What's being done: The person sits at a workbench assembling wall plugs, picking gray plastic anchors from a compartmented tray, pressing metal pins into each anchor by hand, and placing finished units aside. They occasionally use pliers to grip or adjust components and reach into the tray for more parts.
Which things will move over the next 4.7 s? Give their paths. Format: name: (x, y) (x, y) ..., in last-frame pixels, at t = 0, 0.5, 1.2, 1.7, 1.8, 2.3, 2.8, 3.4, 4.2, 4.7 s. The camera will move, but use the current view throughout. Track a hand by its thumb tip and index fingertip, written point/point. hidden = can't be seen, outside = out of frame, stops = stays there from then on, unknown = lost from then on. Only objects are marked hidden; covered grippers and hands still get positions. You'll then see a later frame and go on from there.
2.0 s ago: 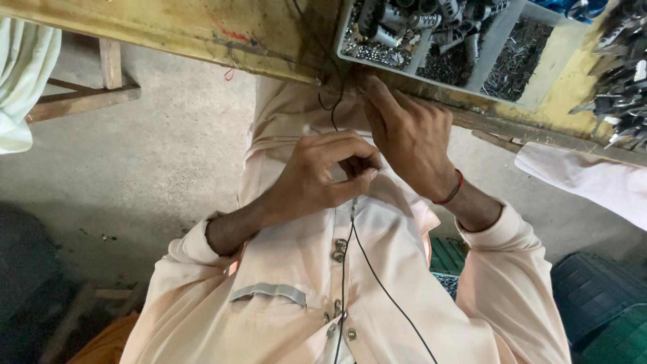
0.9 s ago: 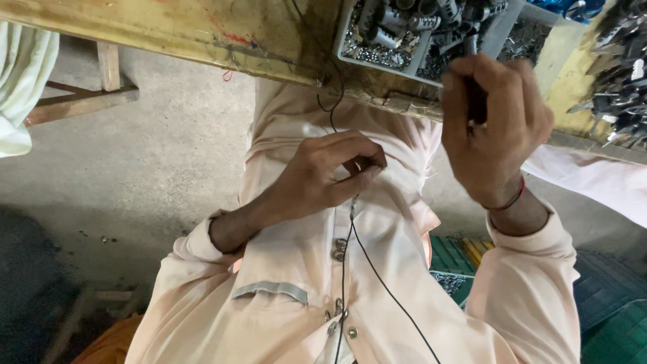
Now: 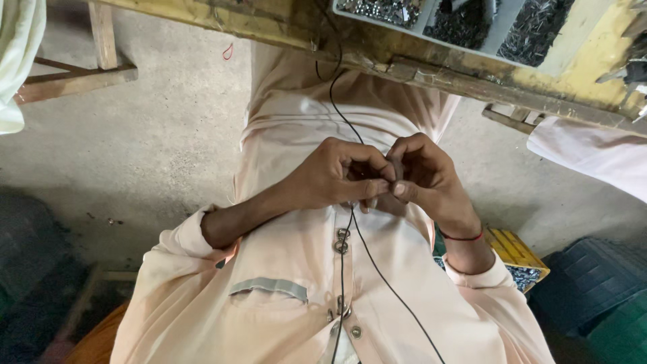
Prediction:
small metal lock piece: (391, 185) (402, 87) (485, 51) (484, 53) (491, 48) (479, 77) (448, 90) (443, 115) (443, 85) (445, 91)
left hand: (385, 188)/(391, 183) (384, 102)/(393, 88) (473, 57)/(479, 42) (471, 56)/(478, 42) (479, 52)/(486, 36) (471, 75)/(476, 65) (444, 97)/(446, 86) (438, 117)/(443, 105) (438, 90)/(442, 82) (438, 95)/(439, 92)
right hand: (398, 187)/(396, 159) (557, 69)/(554, 57) (545, 25)/(549, 20) (559, 18)/(568, 13) (560, 14)/(567, 16) (478, 78)/(491, 73) (450, 94)/(460, 89) (439, 120)/(452, 102) (515, 36)/(524, 30) (484, 29)/(502, 9)

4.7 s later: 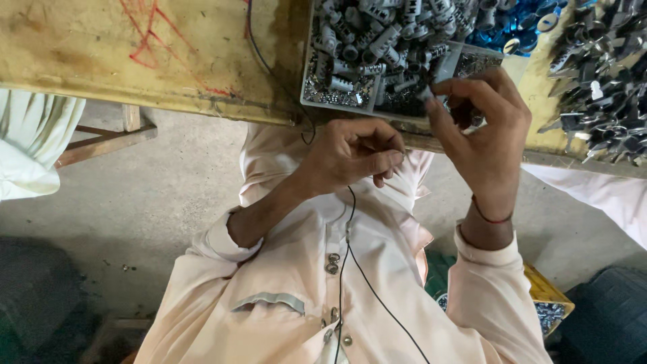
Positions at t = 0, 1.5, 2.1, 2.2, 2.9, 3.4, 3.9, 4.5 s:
gray slotted lock cylinder: (427, 95) (409, 142) (403, 135) (405, 134) (412, 140) (412, 144) (422, 159) (410, 124)
blue metal cap: hidden hidden (502, 50) (511, 51) (421, 142) (420, 144) (429, 159) (421, 129)
left hand: (396, 158)/(400, 153) (404, 154)/(412, 133) (397, 141)/(406, 130) (401, 140)/(409, 129) (399, 164)/(406, 152) (400, 166)/(408, 154) (428, 164)/(441, 140) (412, 134)/(426, 114)
right hand: (429, 105)/(438, 92) (405, 151)/(426, 130) (503, 63)/(515, 58) (513, 57)/(520, 52) (430, 142)/(426, 134) (426, 142)/(429, 133) (442, 159)/(451, 128) (616, 69)/(600, 73)

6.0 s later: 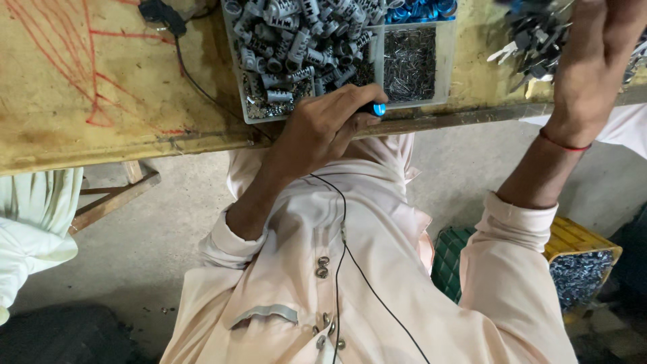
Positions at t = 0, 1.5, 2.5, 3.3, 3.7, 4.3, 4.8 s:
left hand: (374, 117)/(379, 94) (405, 129)/(410, 91) (306, 98)/(308, 97) (305, 102)/(292, 101) (299, 112)/(293, 103) (297, 106)/(301, 85) (305, 101)/(296, 96)
right hand: (606, 1)/(597, 5) (616, 1)/outside (378, 88)/(384, 77) (378, 82)/(381, 80) (391, 78)/(394, 78) (387, 83)/(390, 85) (384, 87)/(387, 87)

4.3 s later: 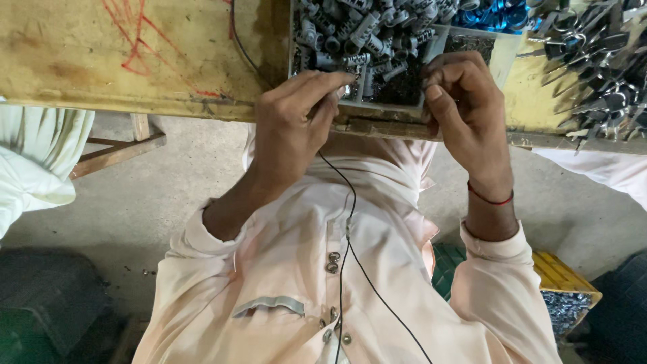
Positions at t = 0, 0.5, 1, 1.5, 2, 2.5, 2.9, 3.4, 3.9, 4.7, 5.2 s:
small metal lock piece: (344, 88) (350, 85) (405, 110) (409, 121) (406, 101) (409, 107) (416, 102) (415, 121) (393, 137) (401, 142) (394, 129)
left hand: (337, 92)/(347, 72) (347, 89)/(339, 82) (394, 113)/(402, 99) (402, 121)/(411, 111) (401, 107)/(401, 93) (401, 111)/(403, 99) (403, 108)/(413, 99) (400, 121)/(404, 112) (384, 138)/(393, 133) (391, 142)/(399, 136) (389, 132)/(387, 130)
right hand: (431, 87)/(434, 90) (426, 90)/(429, 91) (416, 113)/(411, 112) (419, 118)/(417, 114) (463, 86)/(467, 80) (470, 83)/(481, 79) (422, 107)/(435, 98) (424, 117)/(424, 117) (441, 98)/(452, 95) (410, 130)/(427, 116) (411, 124)/(407, 110)

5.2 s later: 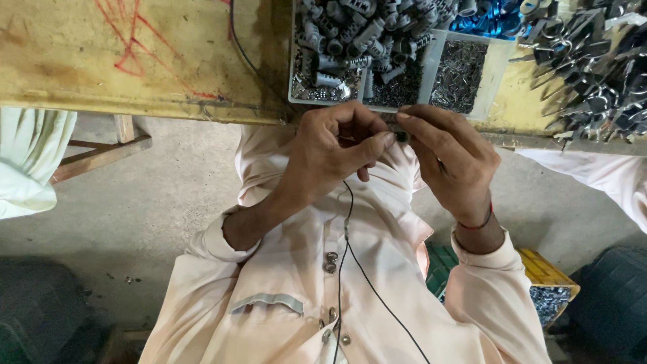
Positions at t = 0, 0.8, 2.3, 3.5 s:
blue metal cap: hidden hidden (467, 107) (410, 142)
left hand: (387, 137)/(384, 135) (385, 152)/(390, 137) (392, 140)/(404, 132) (407, 149)/(416, 130)
right hand: (408, 129)/(406, 115) (518, 79)/(516, 75) (457, 111)/(472, 100) (545, 73)/(545, 58)

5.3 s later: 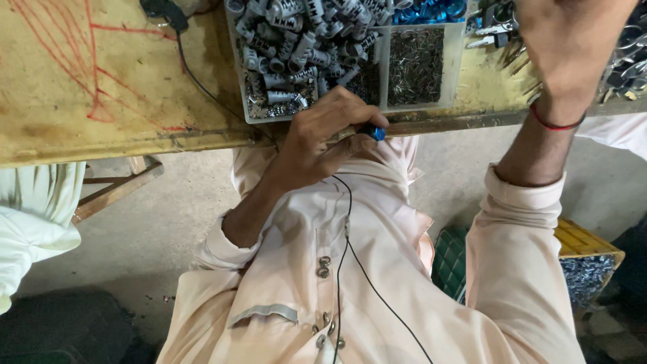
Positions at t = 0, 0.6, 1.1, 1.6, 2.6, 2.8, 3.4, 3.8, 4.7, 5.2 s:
gray slotted lock cylinder: (367, 129) (365, 132) (363, 133) (364, 135) (374, 140) (371, 138) (377, 137) (377, 136) (459, 133) (469, 135)
blue metal cap: (378, 133) (376, 137) (374, 138) (375, 139) (385, 144) (382, 143) (386, 142) (387, 140) (469, 135) (486, 135)
bunch of black-headed keys: hidden hidden hidden hidden hidden hidden hidden hidden (522, 139) (500, 140)
left hand: (377, 143)/(381, 121) (374, 147)/(379, 125) (373, 149)/(376, 125) (374, 150)/(378, 128) (384, 157)/(386, 137) (384, 154)/(385, 133) (388, 153)/(391, 133) (386, 151)/(389, 129) (458, 141)/(483, 115) (475, 158)/(491, 108)

